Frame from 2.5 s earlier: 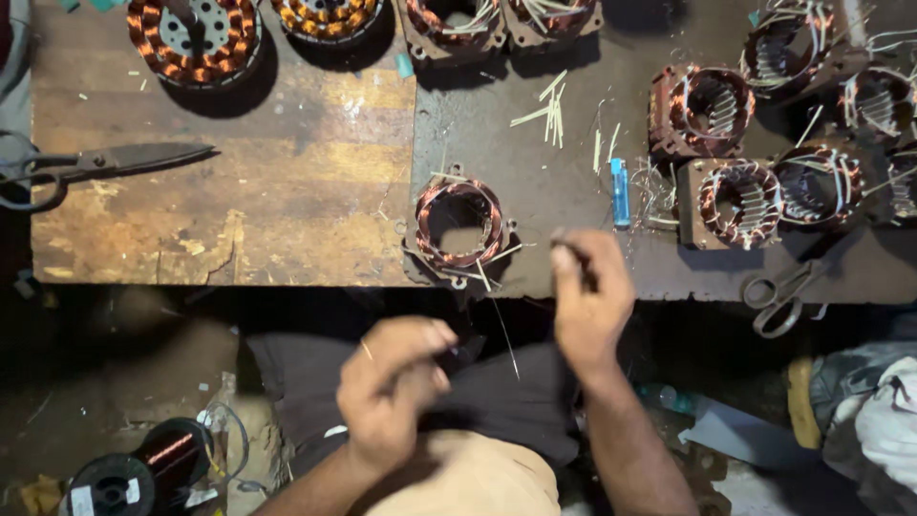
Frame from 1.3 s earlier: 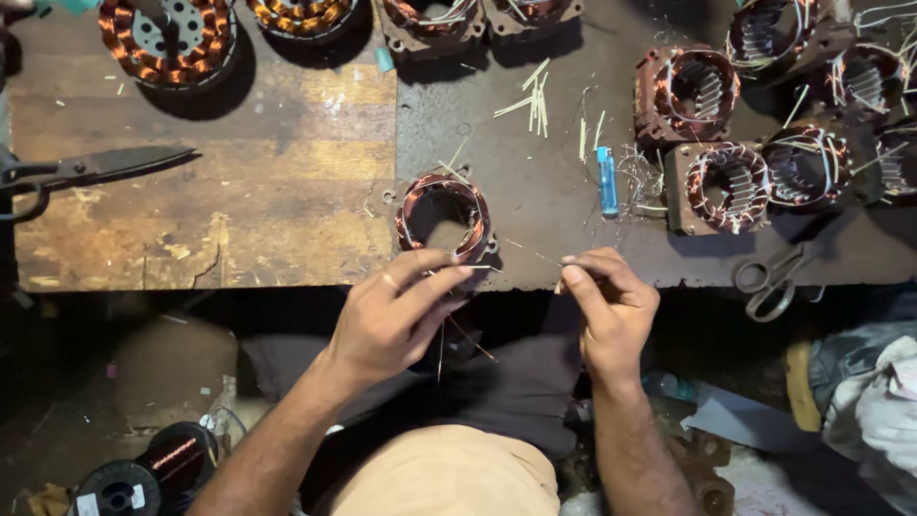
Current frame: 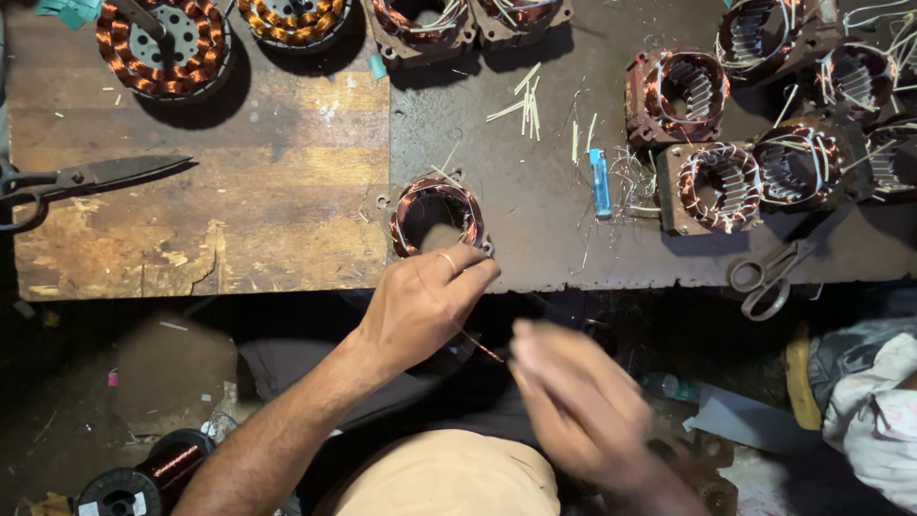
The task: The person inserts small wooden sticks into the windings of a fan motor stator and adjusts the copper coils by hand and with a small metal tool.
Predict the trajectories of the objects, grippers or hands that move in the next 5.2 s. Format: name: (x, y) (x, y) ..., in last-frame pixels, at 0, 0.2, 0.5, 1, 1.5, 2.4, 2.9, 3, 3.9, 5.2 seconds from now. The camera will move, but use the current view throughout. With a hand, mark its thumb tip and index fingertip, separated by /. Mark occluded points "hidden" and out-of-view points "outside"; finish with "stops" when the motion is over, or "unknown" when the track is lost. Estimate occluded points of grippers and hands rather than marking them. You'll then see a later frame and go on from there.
right hand: (522, 370)/(530, 346) (519, 300)/(528, 283) (525, 302)/(533, 292) (613, 261)/(628, 259) (512, 291)/(521, 283) (511, 281)/(524, 276) (511, 286)/(521, 281) (513, 293)/(526, 287) (510, 296)/(519, 285) (582, 276)/(590, 267)

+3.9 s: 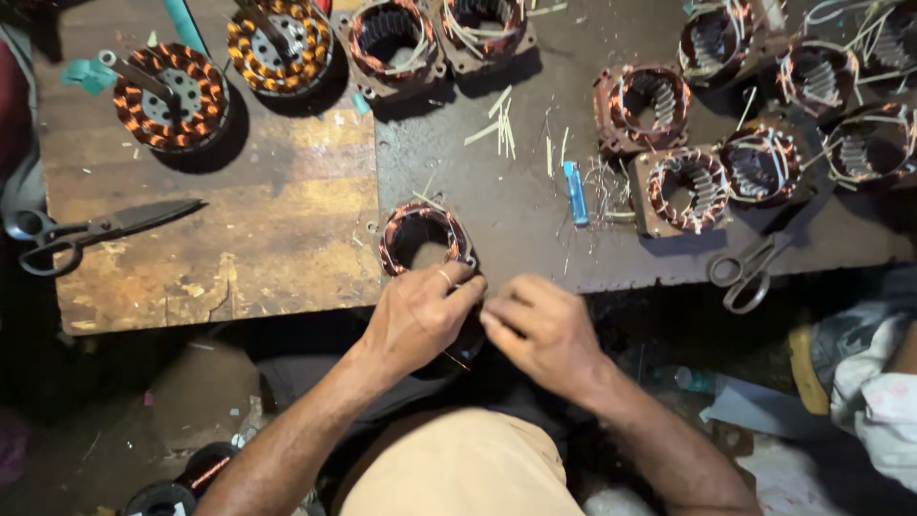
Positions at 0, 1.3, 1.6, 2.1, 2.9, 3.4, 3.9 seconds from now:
left hand: (468, 301)/(478, 279) (468, 297)/(476, 282) (472, 294)/(481, 270) (470, 299)/(480, 280) (467, 296)/(474, 279) (478, 297)/(478, 283) (472, 349)/(470, 341)
right hand: (490, 309)/(498, 298) (558, 285)/(564, 277) (508, 303)/(511, 288) (498, 299)/(508, 296) (510, 293)/(515, 281) (554, 249)/(561, 236) (504, 116)/(516, 114)

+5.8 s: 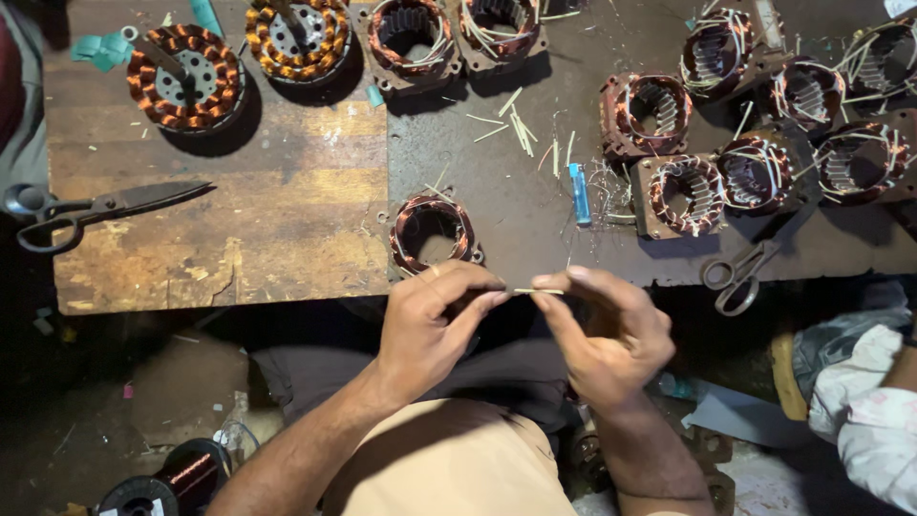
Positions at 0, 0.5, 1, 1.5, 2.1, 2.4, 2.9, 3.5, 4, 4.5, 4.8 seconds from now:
copper-wound fan stator: (431, 238) (431, 238) (431, 238) (422, 241) (412, 242) (413, 237) stops
left hand: (497, 298)/(497, 283) (520, 296)/(527, 276) (474, 260)/(477, 253) (398, 316)/(381, 281) (432, 284)/(429, 267) (445, 279)/(443, 264) (468, 276)/(472, 264) (461, 283)/(472, 261) stops
right hand: (541, 297)/(576, 266) (512, 293)/(536, 248) (557, 224)/(568, 189) (478, 277)/(476, 257) (442, 251)/(442, 236) (543, 269)/(543, 264) (527, 322)/(524, 316) (491, 286)/(496, 265) (501, 290)/(507, 279) (562, 278)/(573, 260) (502, 271)/(504, 261)

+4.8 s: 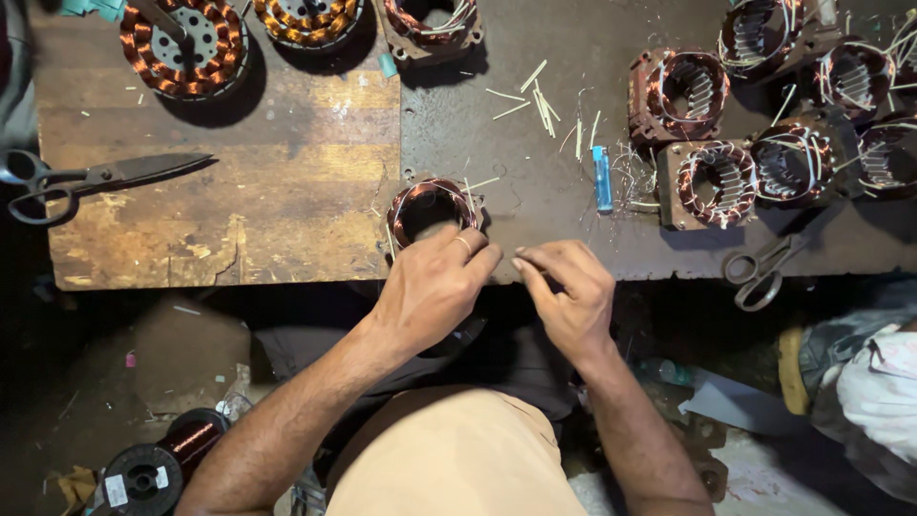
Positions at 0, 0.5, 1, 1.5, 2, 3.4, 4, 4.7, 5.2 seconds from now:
right hand: (521, 260)/(524, 250) (517, 261)/(524, 251) (523, 257)/(526, 245) (524, 255)/(527, 246) (522, 257)/(527, 247) (528, 257)/(534, 249) (511, 288)/(518, 278) (614, 256)/(620, 250) (525, 272)/(533, 263)

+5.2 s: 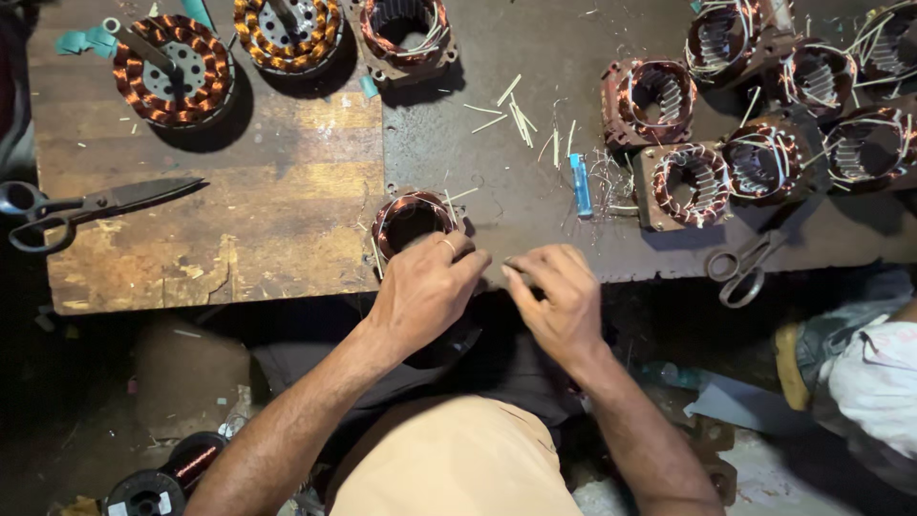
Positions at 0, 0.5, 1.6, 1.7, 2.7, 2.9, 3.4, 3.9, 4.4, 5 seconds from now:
thin cream stick: hidden hidden hidden hidden hidden hidden (530, 101) (569, 312) (547, 312) (499, 287)
left hand: (474, 276)/(483, 259) (472, 275)/(480, 258) (529, 409)/(539, 402) (523, 409)/(523, 398) (438, 269)/(433, 252) (428, 338)/(438, 312) (423, 297)/(412, 260) (508, 321)/(508, 301) (504, 315)/(506, 294) (480, 302)/(478, 269)
right hand: (506, 277)/(513, 267) (498, 270)/(511, 269) (490, 227)/(488, 205) (483, 223)/(480, 199) (522, 243)/(524, 231) (534, 167)/(540, 161) (532, 114)/(542, 107) (565, 315)/(619, 292) (542, 321)/(584, 301) (504, 295)/(535, 257)

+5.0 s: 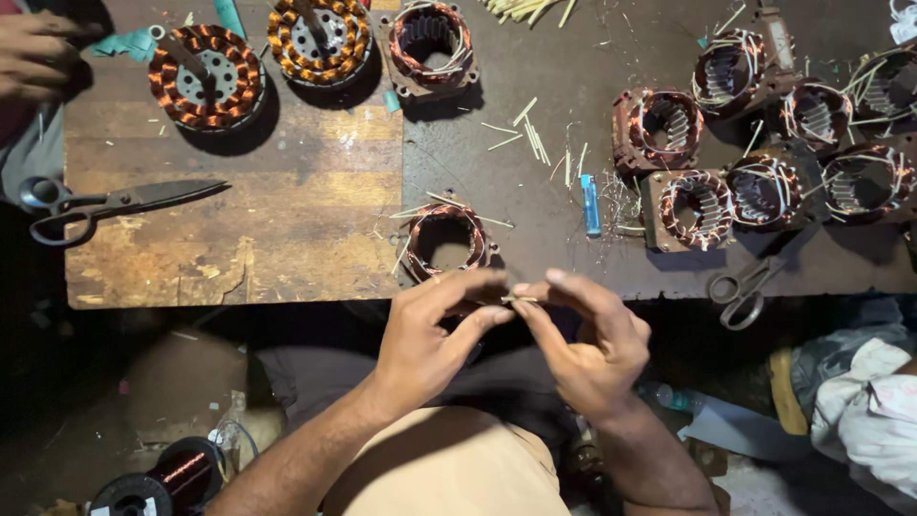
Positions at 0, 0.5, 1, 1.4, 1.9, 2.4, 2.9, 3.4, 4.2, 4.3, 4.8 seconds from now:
thin cream stick: (519, 298) (458, 296) (444, 304) hidden hidden hidden hidden hidden hidden hidden hidden
left hand: (501, 312)/(501, 280) (483, 332)/(485, 318) (411, 309)/(406, 274) (465, 276)/(464, 261) (471, 273)/(471, 266) (498, 281)/(506, 260) (491, 285)/(503, 272) (495, 289)/(506, 270) (488, 296)/(505, 276) (493, 295)/(508, 270) (492, 294)/(506, 268)
right hand: (524, 306)/(557, 270) (470, 279)/(475, 261) (504, 267)/(503, 247) (500, 245)/(496, 228) (522, 249)/(525, 239) (555, 325)/(551, 317) (607, 347)/(608, 339) (524, 297)/(531, 288) (528, 282)/(530, 270) (509, 313)/(515, 304) (506, 314)/(513, 306)

